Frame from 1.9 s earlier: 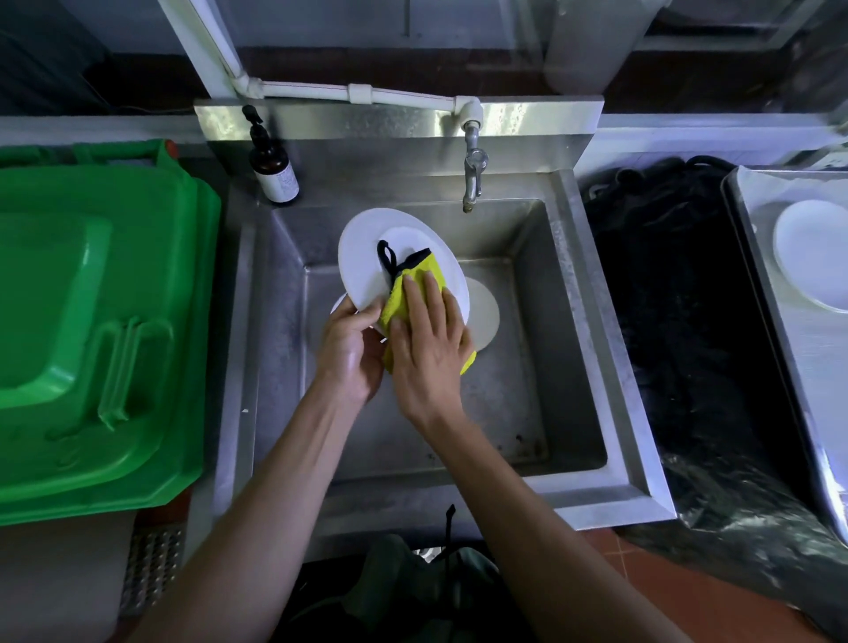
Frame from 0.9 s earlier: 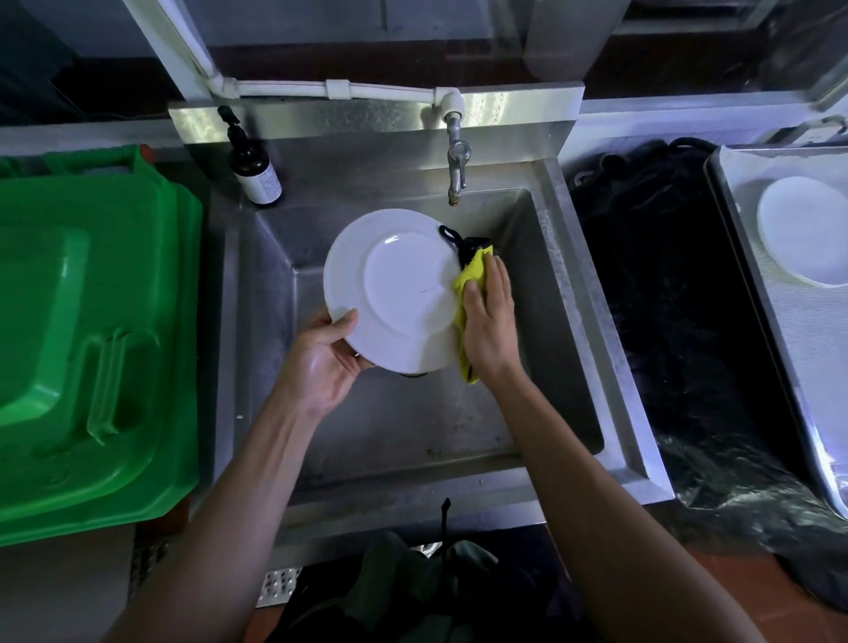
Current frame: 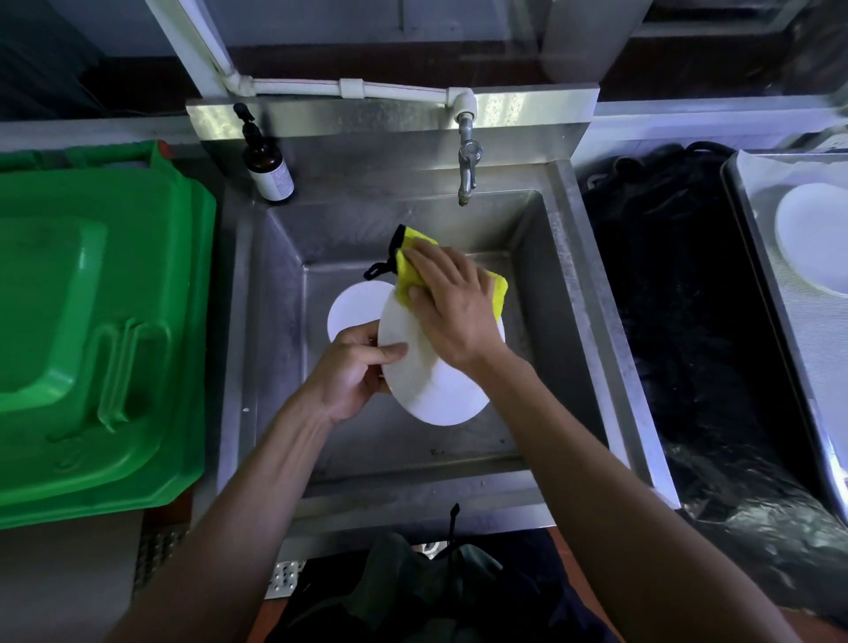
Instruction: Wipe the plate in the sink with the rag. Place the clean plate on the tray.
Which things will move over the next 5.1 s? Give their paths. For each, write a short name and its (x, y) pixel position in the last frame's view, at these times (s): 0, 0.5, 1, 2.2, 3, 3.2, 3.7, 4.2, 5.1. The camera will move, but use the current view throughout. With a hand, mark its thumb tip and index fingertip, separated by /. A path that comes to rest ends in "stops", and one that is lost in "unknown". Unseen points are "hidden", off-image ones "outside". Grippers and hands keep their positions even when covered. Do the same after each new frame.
yellow rag with black trim: (427, 269) (408, 284) (463, 293) (687, 301) outside outside outside outside (762, 277)
white round plate: (440, 347) (424, 343) (426, 339) (553, 252) (823, 205) (831, 219) (814, 235) (799, 246) (799, 246)
left hand: (406, 348)/(418, 333) (395, 348)/(406, 332) (389, 346)/(402, 331) (552, 278)/(572, 266) outside outside outside (808, 279)/outside (652, 288)/(654, 292)
right hand: (414, 286)/(408, 249) (400, 323)/(395, 279) (461, 299)/(469, 263) (688, 304)/(701, 260) outside outside outside outside (764, 276)/(775, 240)

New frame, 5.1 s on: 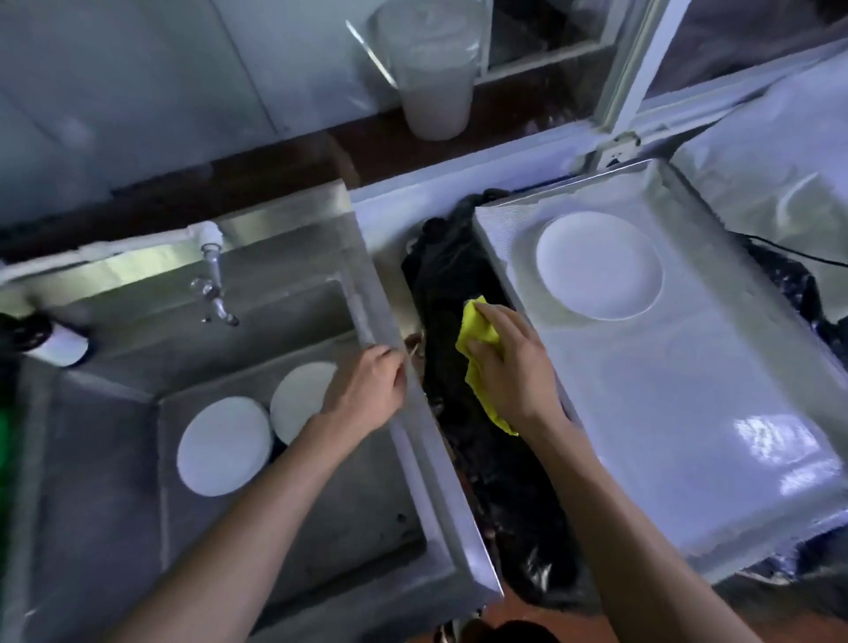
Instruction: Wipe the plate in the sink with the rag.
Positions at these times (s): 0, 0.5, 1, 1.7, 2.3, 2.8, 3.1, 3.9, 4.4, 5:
yellow rag with black trim: (474, 345) (289, 404) (303, 405) (325, 392) (331, 398) (336, 401) (331, 415) (268, 420) (274, 413) (229, 392)
white round plate: (303, 399) (303, 399) (303, 399) (303, 399) (306, 403) (300, 400) (296, 404) (252, 423) (258, 417) (259, 425)
left hand: (395, 375)/(395, 380) (244, 434)/(250, 417) (253, 409)/(261, 396) (284, 393)/(281, 378) (297, 396)/(281, 386) (294, 389)/(276, 381) (276, 403)/(272, 404) (240, 454)/(244, 434) (241, 459)/(244, 431) (232, 467)/(241, 434)
right hand: (474, 344)/(476, 305) (286, 404)/(286, 374) (301, 402)/(299, 380) (321, 386)/(321, 367) (328, 391)/(329, 372) (335, 396)/(333, 375) (330, 408)/(329, 385) (272, 436)/(269, 407) (289, 444)/(269, 415) (237, 422)/(216, 391)

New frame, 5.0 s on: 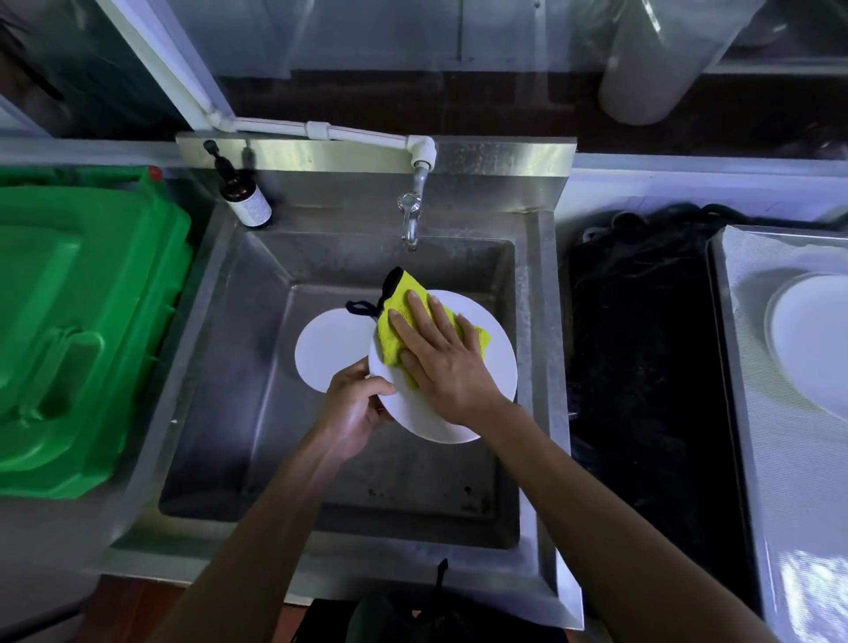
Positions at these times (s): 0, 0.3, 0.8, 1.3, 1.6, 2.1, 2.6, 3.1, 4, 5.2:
yellow rag with black trim: (411, 318) (436, 280) (468, 305) (420, 344) (444, 336) (466, 294) (402, 330) (407, 304) (427, 340) (467, 348)
white round plate: (443, 366) (432, 355) (426, 326) (419, 316) (410, 329) (434, 365) (438, 373) (437, 380) (404, 327) (405, 365)
left hand: (394, 390)/(408, 362) (390, 386)/(399, 356) (390, 366)/(390, 338) (382, 370)/(384, 340) (376, 370)/(378, 336) (389, 393)/(397, 364) (391, 397)/(398, 371) (390, 400)/(403, 370) (376, 378)/(371, 341) (359, 392)/(371, 365)
right hand: (409, 350)/(398, 311) (425, 317)/(423, 276) (458, 351)/(463, 310) (401, 389)/(403, 342) (434, 375)/(435, 332) (453, 326)/(451, 283) (395, 381)/(378, 334) (402, 338)/(384, 297) (409, 379)/(412, 336) (460, 343)/(481, 299)

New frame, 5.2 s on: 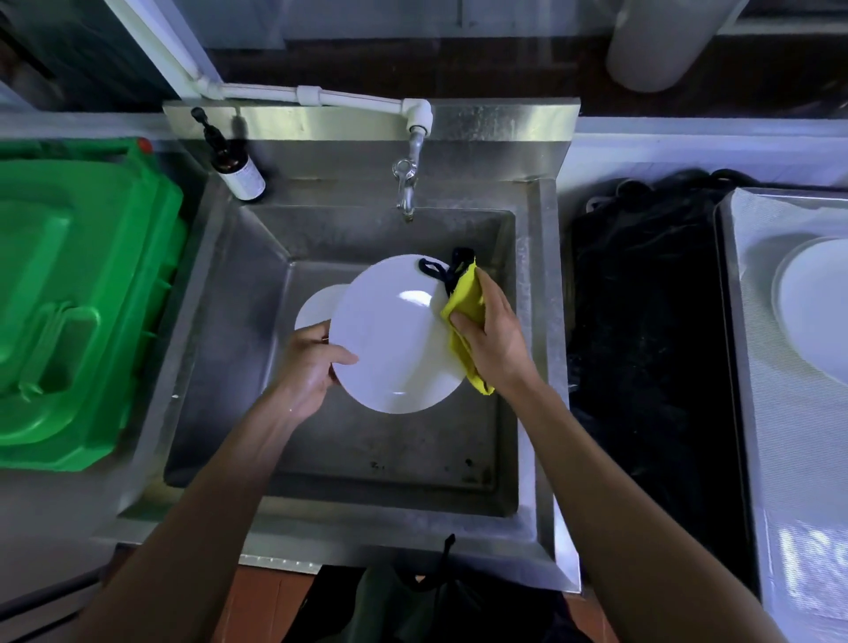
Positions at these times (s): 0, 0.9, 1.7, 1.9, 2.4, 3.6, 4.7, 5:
yellow rag with black trim: (465, 318) (448, 299) (455, 331) (444, 341) (421, 329) (462, 301) (401, 302) (428, 277)
white round plate: (400, 334) (403, 332) (399, 330) (394, 322) (393, 313) (409, 333) (427, 355) (422, 357)
left hand: (355, 363)/(367, 336) (356, 340)/(380, 315) (389, 324)/(393, 324) (382, 323)/(379, 317) (382, 326)/(381, 311) (380, 356)/(385, 328) (397, 368)/(406, 348) (400, 369)/(408, 348)
right hand: (457, 314)/(479, 268) (472, 321)/(454, 285) (471, 350)/(449, 318) (459, 367)/(440, 328) (432, 346)/(428, 297) (461, 321)/(472, 289) (397, 325)/(381, 291) (429, 292)/(424, 261)

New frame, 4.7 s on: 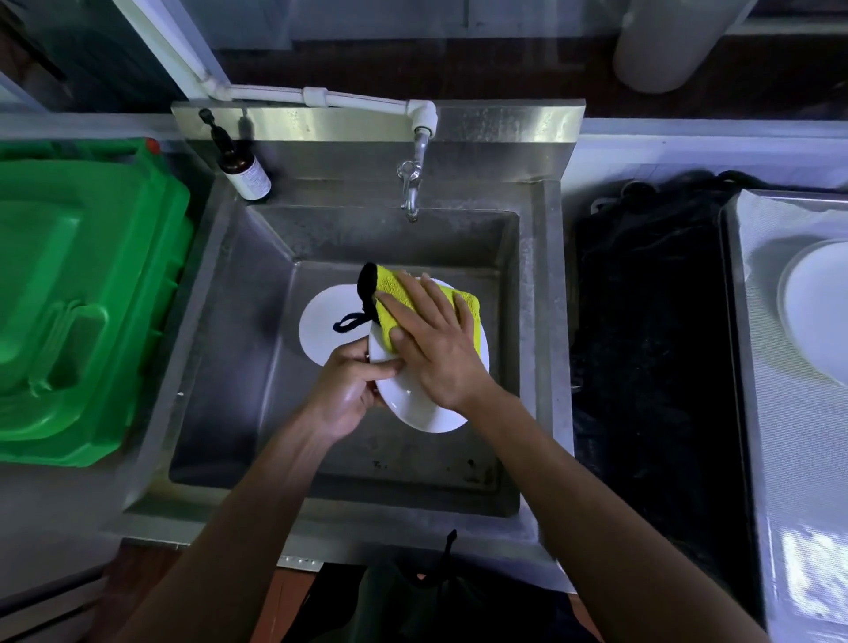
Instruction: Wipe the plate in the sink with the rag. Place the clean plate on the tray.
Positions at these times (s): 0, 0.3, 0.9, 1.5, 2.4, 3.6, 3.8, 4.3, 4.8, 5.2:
yellow rag with black trim: (404, 302) (431, 278) (439, 300) (430, 324) (443, 290) (514, 335) (619, 360) outside outside outside
white round plate: (429, 355) (425, 357) (415, 322) (397, 312) (390, 348) (435, 307) (493, 285) (825, 308) outside outside
left hand: (400, 367)/(409, 348) (403, 369)/(411, 348) (396, 339)/(399, 317) (377, 327)/(382, 308) (350, 366)/(362, 338) (398, 326)/(391, 338) (447, 316)/(490, 301) (727, 344)/(808, 345) outside (833, 375)/outside
right hand: (400, 325)/(384, 291) (432, 293)/(428, 262) (431, 327)/(429, 291) (411, 356)/(412, 318) (446, 314)/(444, 273) (541, 374)/(526, 316) (630, 402)/(624, 337) outside outside outside

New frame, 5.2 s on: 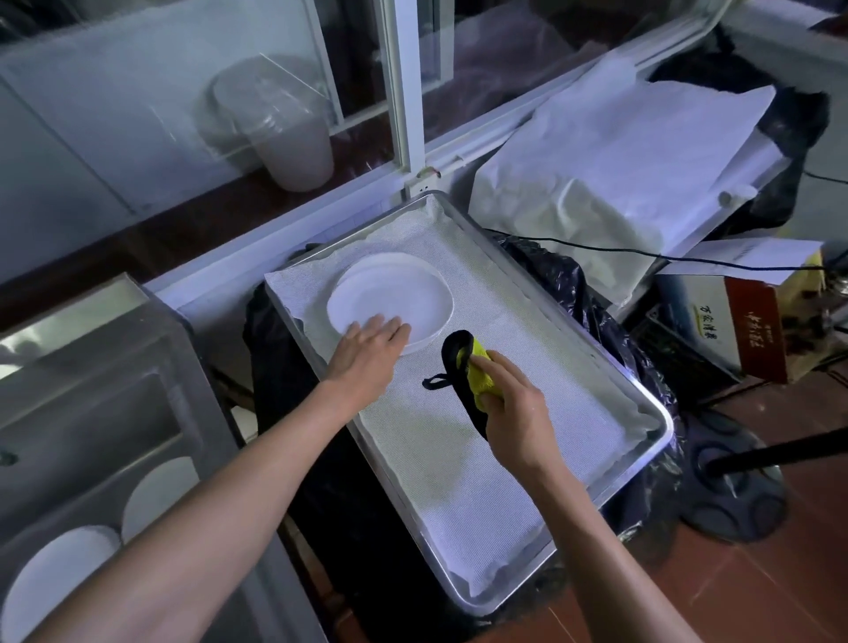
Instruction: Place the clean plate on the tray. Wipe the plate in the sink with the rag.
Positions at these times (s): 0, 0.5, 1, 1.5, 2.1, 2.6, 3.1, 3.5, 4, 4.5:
yellow rag with black trim: (470, 375) (459, 386) (368, 370) (109, 501) (104, 524) (156, 484) (169, 485) (179, 490) (179, 495) (167, 511)
white round plate: (158, 493) (158, 493) (158, 493) (158, 493) (158, 493) (158, 493) (158, 493) (158, 493) (148, 513) (129, 534)
left hand: (375, 359)/(403, 322) (376, 361)/(402, 326) (299, 412)/(309, 391) (105, 562)/(110, 541) (68, 566)/(78, 541) (126, 506)/(128, 487) (135, 500)/(136, 482) (133, 503)/(131, 481) (127, 498)/(130, 490) (108, 530)/(112, 522)
right hand: (493, 403)/(473, 360) (480, 411)/(459, 369) (396, 395)/(366, 353) (146, 506)/(103, 481) (128, 527)/(103, 509) (178, 487)/(149, 470) (184, 491)/(164, 471) (191, 495)/(175, 473) (191, 501)/(176, 478) (185, 518)/(163, 496)

